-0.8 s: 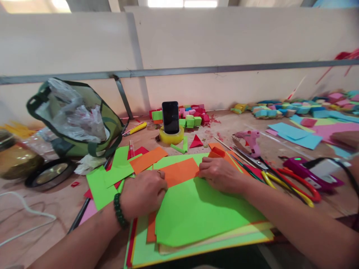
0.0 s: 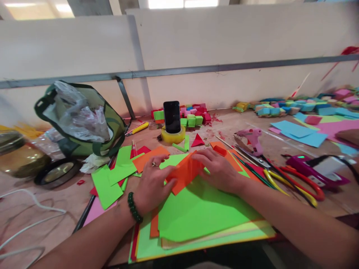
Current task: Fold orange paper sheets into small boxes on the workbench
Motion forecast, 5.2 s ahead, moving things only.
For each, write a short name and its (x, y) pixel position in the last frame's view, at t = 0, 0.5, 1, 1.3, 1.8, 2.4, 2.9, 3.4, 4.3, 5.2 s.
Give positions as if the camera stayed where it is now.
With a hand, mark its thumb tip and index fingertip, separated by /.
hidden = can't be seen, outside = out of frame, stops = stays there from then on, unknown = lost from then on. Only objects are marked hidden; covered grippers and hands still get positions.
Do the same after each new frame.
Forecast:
orange square paper sheet: (185, 173) (185, 175) (183, 172) (183, 169) (184, 170) (183, 160) (187, 174) (181, 172) (185, 172) (175, 170)
left hand: (174, 177)/(176, 171) (170, 188)/(182, 172) (169, 182)/(178, 171) (170, 172)/(167, 149) (164, 178)/(169, 184) (167, 166)/(169, 168) (171, 188)/(184, 190) (172, 198)/(177, 203) (172, 181)/(179, 184) (172, 182)/(159, 187)
right hand: (201, 167)/(191, 161) (198, 170)/(195, 176) (197, 180)/(190, 175) (197, 171)/(194, 149) (202, 178)/(204, 186) (201, 165)/(199, 142) (201, 196)/(190, 189) (195, 181)/(200, 183) (206, 181)/(194, 177) (187, 163)/(186, 155)

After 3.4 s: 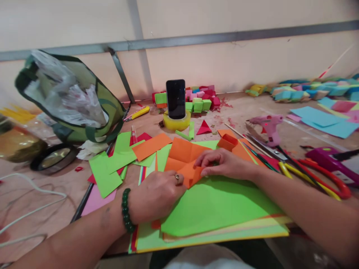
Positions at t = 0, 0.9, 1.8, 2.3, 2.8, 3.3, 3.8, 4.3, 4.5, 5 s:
orange square paper sheet: (186, 163) (190, 162) (179, 160) (186, 165) (182, 166) (188, 158) (195, 177) (198, 166) (197, 163) (194, 161)
left hand: (175, 189)/(180, 194) (175, 172)/(182, 175) (175, 173)/(161, 178) (172, 174)/(181, 160) (152, 186)/(147, 194) (174, 169)/(172, 171) (181, 211)/(193, 183) (173, 172)/(182, 169) (175, 170)/(179, 163) (182, 168)/(175, 145)
right hand: (201, 173)/(206, 175) (212, 173)/(200, 169) (192, 153)/(191, 144) (202, 160)/(195, 149) (230, 169)/(214, 170) (220, 168)/(213, 152) (224, 179)/(214, 184) (222, 180)/(213, 168) (215, 168)/(212, 149) (210, 162)/(210, 145)

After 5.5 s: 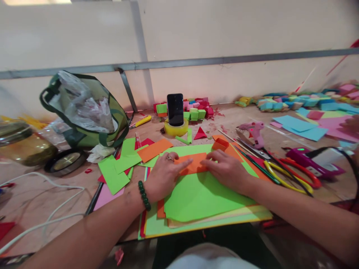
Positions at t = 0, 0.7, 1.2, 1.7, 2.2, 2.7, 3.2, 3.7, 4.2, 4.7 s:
orange square paper sheet: (194, 164) (192, 166) (198, 171) (199, 168) (201, 162) (198, 161) (200, 164) (195, 156) (195, 170) (193, 166)
left hand: (178, 171)/(191, 161) (179, 166)/(174, 151) (194, 190)/(201, 186) (185, 178)/(187, 179) (183, 164)/(176, 171) (187, 178)/(200, 176) (169, 169)/(169, 177) (183, 165)/(188, 163) (190, 194)/(187, 183) (184, 189)/(190, 186)
right hand: (207, 164)/(201, 163) (225, 172)/(213, 173) (212, 171)/(204, 171) (220, 175)/(210, 175) (217, 167)/(215, 159) (213, 178)/(203, 174) (246, 177)/(231, 179) (226, 163)/(219, 147) (213, 184)/(201, 182) (204, 183)/(193, 177)

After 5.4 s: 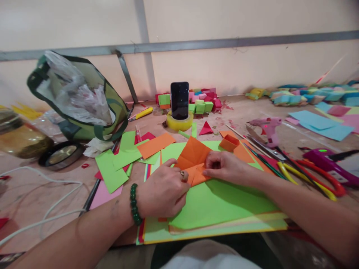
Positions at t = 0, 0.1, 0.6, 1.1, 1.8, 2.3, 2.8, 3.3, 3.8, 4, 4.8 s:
left hand: (185, 193)/(182, 195) (186, 195)/(181, 198) (187, 196)/(192, 191) (184, 196)/(184, 198) (186, 195)/(196, 187) (187, 194)/(188, 193) (188, 193)/(188, 194) (187, 194)/(187, 195) (188, 200)/(200, 190) (187, 199)/(198, 190) (186, 198)/(195, 195)
right hand: (203, 171)/(211, 173) (203, 171)/(210, 172) (204, 171)/(210, 173) (204, 173)/(211, 173) (202, 171)/(210, 174) (202, 171)/(210, 173) (203, 170)/(210, 173) (205, 171)/(210, 172) (201, 177)/(204, 165) (201, 177)/(205, 164) (207, 188)/(201, 187)

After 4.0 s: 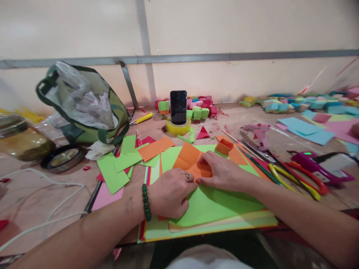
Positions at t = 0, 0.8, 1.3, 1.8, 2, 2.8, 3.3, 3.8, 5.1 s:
left hand: (186, 199)/(196, 191) (184, 197)/(193, 195) (201, 201)/(199, 188) unknown
right hand: (198, 178)/(202, 166) (204, 188)/(199, 188) (213, 180)/(206, 182) (215, 181)/(208, 182) (208, 191)/(203, 188) (206, 188)/(201, 183) (215, 186)/(201, 178) (213, 188)/(203, 188) (199, 173)/(204, 174)

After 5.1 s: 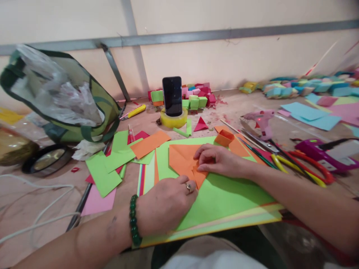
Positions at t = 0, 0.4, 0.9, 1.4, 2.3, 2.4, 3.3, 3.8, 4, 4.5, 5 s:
left hand: (186, 201)/(191, 200) (185, 203)/(193, 199) (185, 199)/(198, 196) (183, 199)/(198, 197) (180, 200)/(198, 197) (179, 201)/(198, 194) (181, 202)/(191, 201) (185, 198)/(199, 192) (186, 199)/(200, 191) (187, 200)/(198, 193) (184, 203)/(199, 192)
right hand: (197, 169)/(203, 170) (196, 169)/(201, 169) (197, 169)/(201, 169) (199, 170)/(199, 167) (206, 160)/(201, 158) (199, 163)/(199, 162) (196, 165)/(207, 165) (198, 166)/(205, 166) (199, 173)/(201, 161) (205, 162)/(208, 156) (197, 162)/(203, 166)

